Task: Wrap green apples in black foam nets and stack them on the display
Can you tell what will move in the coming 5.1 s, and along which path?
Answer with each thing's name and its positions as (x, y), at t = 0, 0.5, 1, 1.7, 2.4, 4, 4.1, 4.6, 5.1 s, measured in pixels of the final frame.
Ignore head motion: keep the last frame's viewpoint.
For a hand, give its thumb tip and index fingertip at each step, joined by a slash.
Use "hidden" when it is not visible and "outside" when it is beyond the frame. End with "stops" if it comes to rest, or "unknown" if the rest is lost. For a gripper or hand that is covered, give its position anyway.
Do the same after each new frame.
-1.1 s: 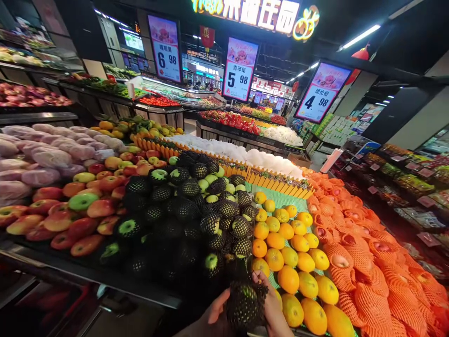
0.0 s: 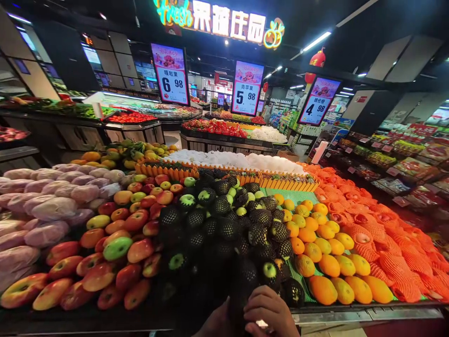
green apple: (243, 286) (228, 308) (207, 308) (237, 301) (294, 231) (263, 190) stops
black foam net: (243, 288) (224, 310) (205, 310) (237, 301) (292, 231) (263, 190) stops
green apple: hidden hidden hidden hidden hidden (261, 188) (266, 184) (307, 233) (303, 257)
black foam net: hidden hidden hidden hidden hidden hidden hidden (254, 204) (243, 198)
left hand: (239, 300)/(251, 298) (212, 296)/(234, 302) (195, 298)/(218, 295) (225, 296)/(234, 293) (269, 273)/(274, 271) unknown
right hand: (244, 324)/(235, 320) (240, 327)/(228, 303) (207, 312)/(200, 302) (237, 333)/(232, 279) (292, 235)/(291, 218) (260, 191)/(263, 187) (264, 189)/(268, 183) (313, 236)/(304, 225) (304, 253)/(303, 245)

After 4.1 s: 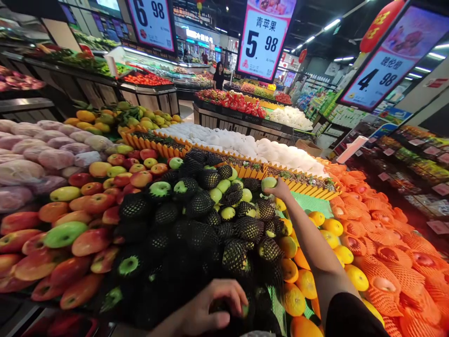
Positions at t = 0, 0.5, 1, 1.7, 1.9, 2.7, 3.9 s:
green apple: (269, 184) (307, 280) (290, 310) (276, 299) (276, 307) (281, 313) (281, 313)
black foam net: hidden (244, 210) (232, 199) (176, 270) (167, 309) outside outside
left hand: (235, 309)/(244, 312) (241, 214)/(234, 215) (238, 210)/(231, 213) (176, 284)/(173, 271) (160, 307)/(159, 302) outside outside
right hand: (264, 191)/(272, 183) (315, 296)/(305, 263) (294, 312)/(296, 289) (270, 312)/(277, 283) (266, 319)/(281, 289) outside outside

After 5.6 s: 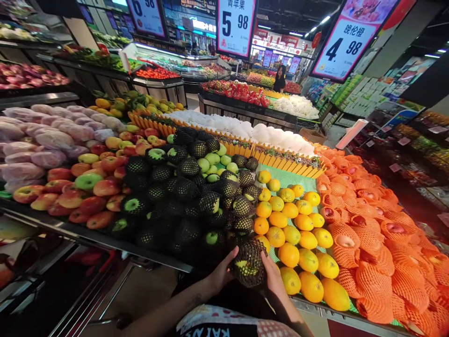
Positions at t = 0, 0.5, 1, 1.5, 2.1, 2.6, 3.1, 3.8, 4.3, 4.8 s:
green apple: (248, 265) (239, 267) (230, 269) (231, 204) (241, 162) hidden hidden hidden hidden hidden
black foam net: (249, 260) (239, 263) (229, 269) (227, 204) (240, 162) hidden hidden hidden hidden hidden
green apple: hidden hidden hidden hidden hidden (232, 167) (230, 164) (227, 237) (231, 239) (234, 242)
black foam net: hidden hidden hidden hidden hidden hidden hidden (199, 127) (200, 125) (168, 179)
left hand: (238, 247)/(250, 254) (226, 254)/(238, 255) (220, 252)/(235, 257) (166, 227)/(201, 226) (142, 206)/(171, 216) (153, 202)/(178, 213) (147, 200)/(173, 208) (202, 126)/(204, 138) (202, 126)/(203, 137) (174, 182)/(178, 183)
right hand: (261, 254)/(252, 249) (255, 250)/(254, 239) (221, 294)/(227, 249) (219, 212)/(235, 191) (242, 163)/(248, 160) (233, 163)/(237, 160) (226, 163)/(231, 161) (235, 235)/(238, 224) unknown

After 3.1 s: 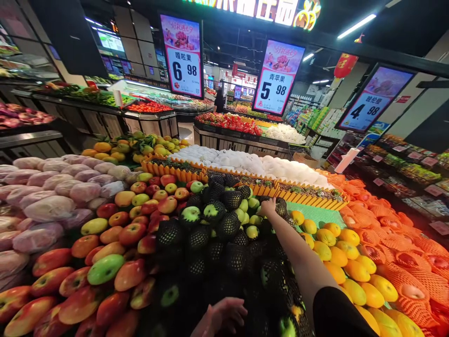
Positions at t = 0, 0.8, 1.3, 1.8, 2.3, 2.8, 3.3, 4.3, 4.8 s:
green apple: (262, 210) (325, 335) outside outside outside outside outside outside outside
black foam net: hidden (234, 178) (237, 177) (244, 267) (283, 291) (291, 335) outside outside outside
left hand: (210, 297)/(239, 297) (239, 177)/(238, 187) (243, 179)/(238, 187) (255, 273)/(253, 268) (289, 299)/(285, 282) outside/(291, 317) outside/(287, 323) outside outside
right hand: (257, 208)/(261, 204) (335, 333)/(320, 305) unknown

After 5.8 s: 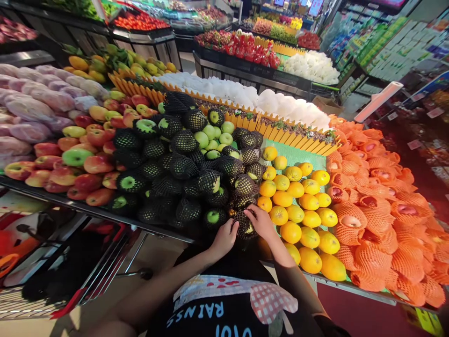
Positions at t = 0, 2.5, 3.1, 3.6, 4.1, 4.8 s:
green apple: (244, 225) (243, 245) (230, 243) (163, 221) (134, 211) (99, 208)
black foam net: (243, 225) (245, 239) (238, 235) (193, 225) (170, 217) (155, 220)
left hand: (240, 223)/(237, 229) (237, 234)/(240, 228) (225, 228)/(238, 226) (178, 218)/(200, 219) (162, 207)/(175, 215) (144, 224)/(158, 211)
right hand: (244, 210)/(245, 215) (263, 229)/(256, 224) (250, 225)/(250, 232) (200, 230)/(202, 228) (158, 235)/(169, 241) (150, 230)/(163, 207)

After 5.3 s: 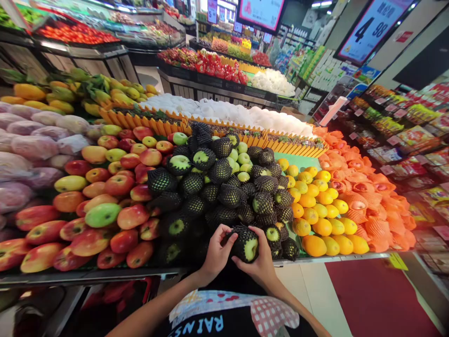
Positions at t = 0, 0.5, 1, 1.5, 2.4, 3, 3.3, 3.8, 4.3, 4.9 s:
green apple: (246, 244) (259, 149) hidden hidden hidden hidden hidden hidden hidden hidden
black foam net: (243, 243) (257, 149) hidden hidden hidden hidden hidden hidden hidden hidden
green apple: hidden hidden hidden (243, 156) (244, 143) (262, 228) (282, 245) (321, 263) (306, 240) (297, 231)
black foam net: hidden hidden hidden hidden hidden (192, 141) (203, 130) (194, 187) (167, 210) (241, 232)
left hand: (238, 233)/(232, 235) (223, 223)/(226, 221) (216, 211)/(222, 213) (220, 215)/(227, 221) (215, 217)/(222, 224) (204, 159)/(204, 156) (211, 138)/(211, 143) (202, 189)/(190, 188) (178, 214)/(164, 222) (240, 225)/(234, 228)
right hand: (234, 260)/(249, 230) (256, 158)/(261, 142) (244, 157)/(245, 154) (242, 157)/(245, 154) (241, 143)/(245, 141) (264, 244)/(252, 213) (292, 246)/(281, 232) (338, 263)/(310, 252) (298, 243)/(311, 233) (298, 239)/(295, 219)

